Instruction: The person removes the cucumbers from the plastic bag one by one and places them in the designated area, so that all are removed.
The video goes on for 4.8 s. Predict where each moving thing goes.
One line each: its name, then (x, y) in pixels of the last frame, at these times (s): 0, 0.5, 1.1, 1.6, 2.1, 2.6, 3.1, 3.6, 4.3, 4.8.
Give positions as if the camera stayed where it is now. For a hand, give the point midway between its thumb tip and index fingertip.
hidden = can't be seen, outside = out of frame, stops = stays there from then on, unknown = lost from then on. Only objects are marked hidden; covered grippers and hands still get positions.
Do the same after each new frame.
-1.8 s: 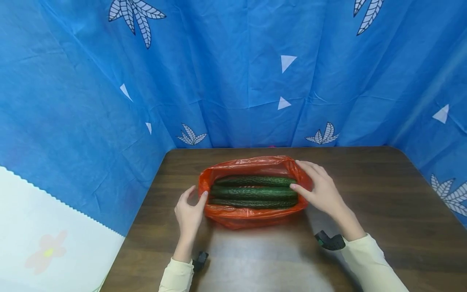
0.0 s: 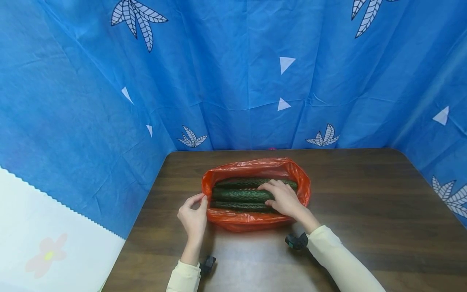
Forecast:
long green cucumber: (255, 195) (256, 193) (257, 190) (256, 183) (261, 177) (306, 164) (343, 162) (362, 172) (383, 187) (390, 196)
right hand: (261, 197) (262, 194) (268, 191) (268, 186) (275, 179) (319, 168) (354, 166) (373, 177) (394, 192) (405, 204)

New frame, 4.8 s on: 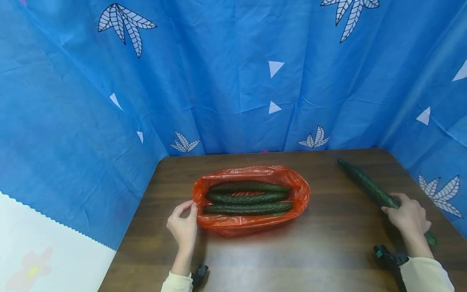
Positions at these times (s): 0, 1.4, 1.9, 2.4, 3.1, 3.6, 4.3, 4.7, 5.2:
long green cucumber: (380, 195) (377, 210) stops
right hand: (395, 203) (349, 170) (278, 175) (255, 192) (244, 202) (242, 201) (243, 201) (244, 198) (246, 198)

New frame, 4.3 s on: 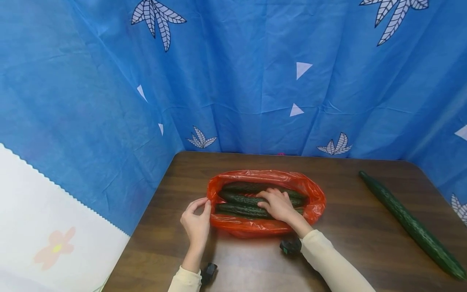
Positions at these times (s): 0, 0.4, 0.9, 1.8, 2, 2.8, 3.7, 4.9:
curved green cucumber: (260, 201) (263, 200) (263, 198) (271, 189) (282, 183) (340, 182) (386, 208) (392, 221)
right hand: (256, 203) (258, 200) (261, 199) (271, 188) (282, 183) (339, 179) (385, 201) (394, 211)

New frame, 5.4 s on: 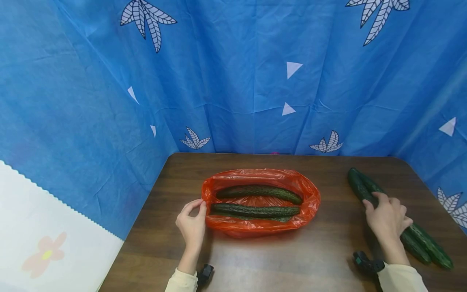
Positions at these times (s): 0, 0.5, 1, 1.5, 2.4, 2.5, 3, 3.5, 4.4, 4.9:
slender green cucumber: (255, 211) (255, 211) (255, 211) (255, 211) (256, 211) (256, 211) (256, 211) (256, 206) (255, 197) (254, 191)
right hand: (375, 199) (357, 186) (313, 179) (267, 194) (252, 212) (252, 212) (251, 213) (255, 208) (258, 201) (254, 192)

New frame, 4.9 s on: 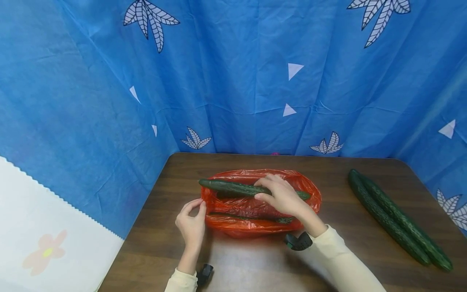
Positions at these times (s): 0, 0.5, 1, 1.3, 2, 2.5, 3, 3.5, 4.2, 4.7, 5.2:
slender green cucumber: (255, 191) (276, 177) (315, 172) (333, 175) (359, 198) (367, 213) (367, 218) stops
right hand: (255, 193) (276, 179) (313, 174) (331, 175) (359, 197) (366, 209) (364, 212) (365, 204) (353, 193) (306, 178) (257, 204)

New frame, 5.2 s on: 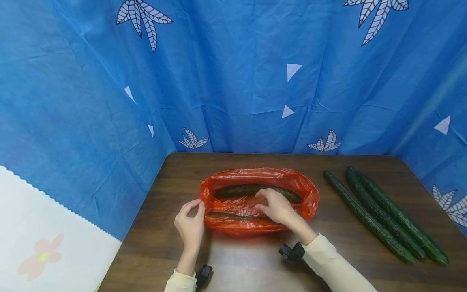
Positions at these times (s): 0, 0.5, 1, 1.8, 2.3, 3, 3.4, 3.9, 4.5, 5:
thick green cucumber: (250, 218) (251, 220) (251, 220) (254, 210) (251, 204) (244, 186) (250, 168) (291, 165) (332, 174) (346, 191)
right hand: (255, 204) (249, 223) (249, 225) (254, 214) (253, 207) (242, 188) (249, 171) (291, 166) (331, 174) (344, 189)

